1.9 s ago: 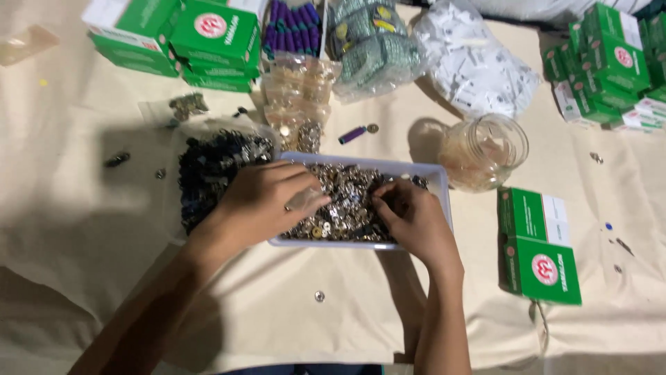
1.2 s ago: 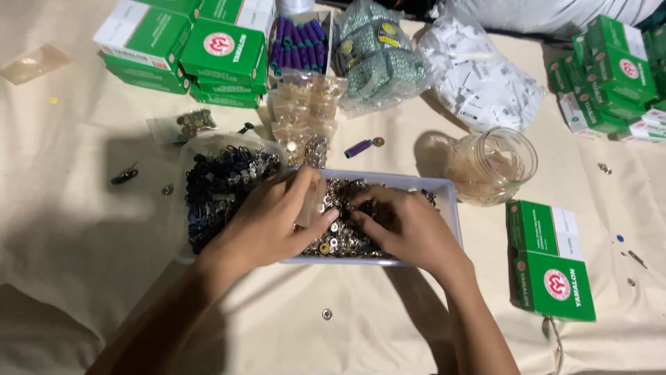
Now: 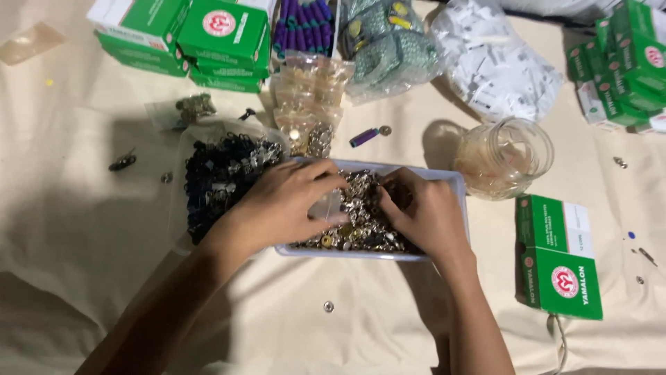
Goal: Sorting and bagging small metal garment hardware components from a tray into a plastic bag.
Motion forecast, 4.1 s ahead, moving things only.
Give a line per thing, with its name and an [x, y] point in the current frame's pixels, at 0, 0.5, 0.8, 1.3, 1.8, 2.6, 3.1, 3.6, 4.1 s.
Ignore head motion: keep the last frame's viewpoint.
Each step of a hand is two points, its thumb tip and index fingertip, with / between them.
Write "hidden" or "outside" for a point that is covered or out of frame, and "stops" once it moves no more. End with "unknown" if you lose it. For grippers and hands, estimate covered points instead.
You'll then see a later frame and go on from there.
small clear plastic zip bag: [326, 206] [326, 211] [337, 231] [334, 230] [335, 220] [337, 222] [338, 221] [339, 222] [338, 228]
left hand: [338, 219]/[344, 187] [328, 207]/[338, 194] [349, 231]/[348, 220] [330, 229]/[342, 223] [315, 218]/[338, 208] [319, 221]/[346, 209] [324, 222]/[347, 212] [320, 219]/[351, 211] [338, 230]/[346, 226]
right hand: [376, 190]/[387, 185] [368, 229]/[364, 213] [367, 225]/[360, 214] [425, 172]/[408, 175] [378, 236]/[368, 226] [379, 230]/[371, 223] [375, 203]/[374, 200] [402, 176]/[385, 172] [364, 230]/[359, 219]

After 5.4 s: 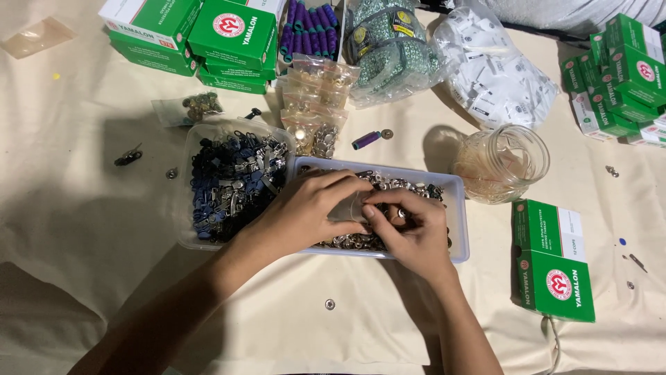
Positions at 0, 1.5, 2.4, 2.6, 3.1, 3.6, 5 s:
small clear plastic zip bag: [349, 207] [353, 209] [341, 175] [345, 181] [348, 184] [341, 185] [338, 171]
left hand: [365, 229]/[374, 188] [365, 228]/[369, 161] [355, 176]/[355, 145] [360, 188]/[361, 155] [356, 188]/[368, 157] [356, 191]/[358, 153] [345, 177]/[353, 153]
right hand: [364, 209]/[367, 203] [407, 213]/[377, 166] [373, 243]/[365, 229] [368, 239]/[361, 232] [369, 202]/[365, 190] [382, 187]/[386, 179] [351, 221]/[347, 209]

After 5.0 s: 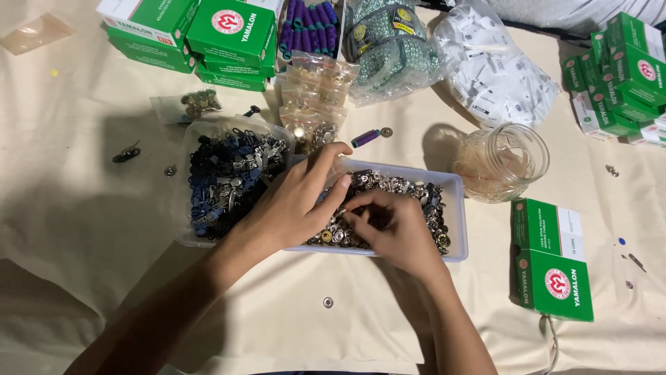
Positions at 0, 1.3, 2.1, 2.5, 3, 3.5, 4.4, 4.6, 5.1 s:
small clear plastic zip bag: [336, 172] [330, 156] [342, 177] [349, 179] [332, 174] [347, 184] [349, 187] [348, 186] [345, 192]
left hand: [343, 178]/[352, 154] [326, 159]/[337, 155] [334, 191]/[341, 167] [341, 190]/[349, 167] [333, 182]/[336, 163] [334, 196]/[345, 181] [341, 198]/[356, 177] [341, 197]/[354, 176] [351, 213]/[358, 183]
right hand: [350, 222]/[346, 210] [340, 227]/[332, 203] [380, 203]/[382, 188] [388, 198]/[384, 182] [385, 205]/[365, 187] [357, 210]/[362, 190] [359, 215]/[363, 196] [364, 225]/[360, 193] [366, 224]/[360, 194]

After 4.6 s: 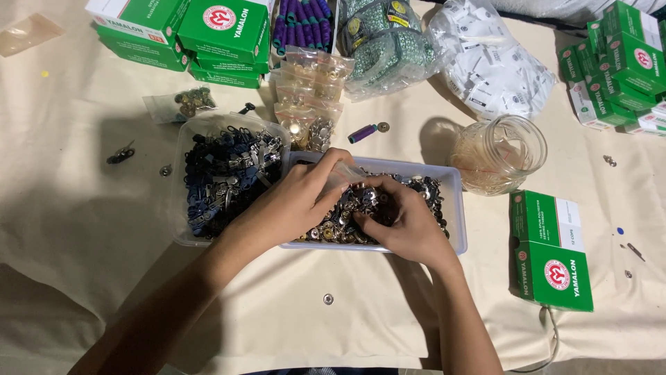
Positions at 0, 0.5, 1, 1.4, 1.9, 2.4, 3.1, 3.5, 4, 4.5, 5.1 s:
small clear plastic zip bag: [344, 177] [342, 183] [343, 187] [342, 187] [342, 190] [344, 181] [343, 174] [347, 183] [347, 184] [346, 184] [346, 191]
left hand: [337, 189]/[351, 166] [348, 204]/[355, 174] [343, 208]/[349, 183] [337, 190]/[352, 171] [341, 196]/[351, 182] [335, 187]/[346, 169] [335, 182]/[339, 157] [336, 192]/[345, 170] [338, 191]/[349, 173] [342, 194]/[354, 170] [334, 199]/[353, 177]
right hand: [362, 216]/[357, 184] [364, 215]/[357, 185] [366, 216]/[359, 183] [365, 200]/[363, 180] [374, 211]/[363, 183] [354, 217]/[360, 177] [380, 191]/[373, 173] [361, 206]/[361, 178] [352, 220]/[353, 190] [365, 204]/[357, 188] [360, 216]/[354, 193]

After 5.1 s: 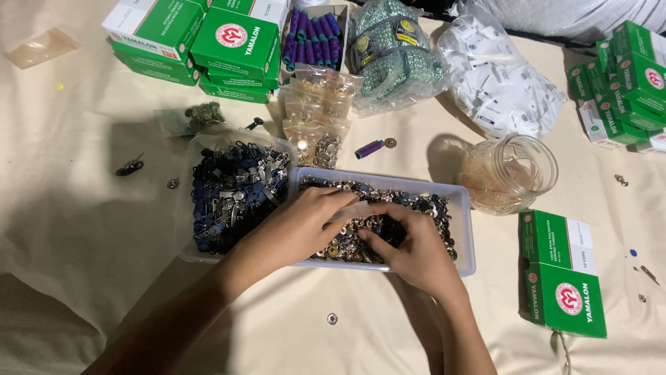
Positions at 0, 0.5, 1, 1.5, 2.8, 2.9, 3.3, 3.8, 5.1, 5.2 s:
left hand: [340, 218]/[360, 196] [343, 223]/[359, 198] [344, 204]/[358, 193] [339, 220]/[350, 214] [348, 217]/[354, 211] [348, 217]/[356, 208] [345, 220]/[360, 199] [339, 219]/[356, 199] [353, 200]/[364, 212] [356, 202]/[368, 202]
right hand: [366, 237]/[361, 213] [371, 229]/[362, 207] [377, 216]/[368, 201] [372, 227]/[366, 210] [365, 225]/[366, 215] [365, 226]/[366, 216] [364, 230]/[364, 218] [362, 233]/[355, 222] [386, 207]/[385, 202] [388, 206]/[387, 201]

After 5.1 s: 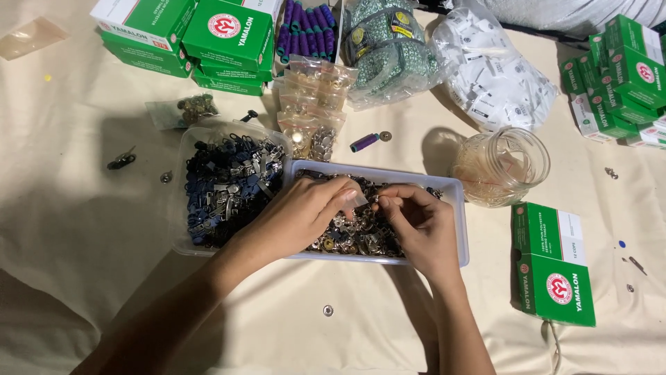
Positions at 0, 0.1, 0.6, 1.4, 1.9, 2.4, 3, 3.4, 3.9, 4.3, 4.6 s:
small clear plastic zip bag: [352, 200] [352, 197] [350, 208] [351, 197] [341, 188] [342, 202] [338, 208] [339, 210] [344, 203] [342, 205] [335, 194]
left hand: [349, 192]/[359, 204] [351, 194]/[363, 194] [364, 220]/[375, 192] [361, 203]/[371, 184] [352, 195]/[355, 157] [330, 209]/[350, 187] [326, 214]/[349, 187] [330, 216]/[359, 189] [356, 213]/[371, 179] [358, 211]/[370, 190] [359, 189]/[372, 175]
right hand: [382, 199]/[380, 194] [383, 198]/[382, 193] [389, 201]/[389, 196] [377, 210]/[381, 195] [368, 206]/[360, 191] [363, 214]/[357, 204] [356, 217]/[353, 203] [357, 220]/[354, 206] [372, 213]/[377, 203] [380, 207]/[386, 201] [381, 203]/[388, 197]

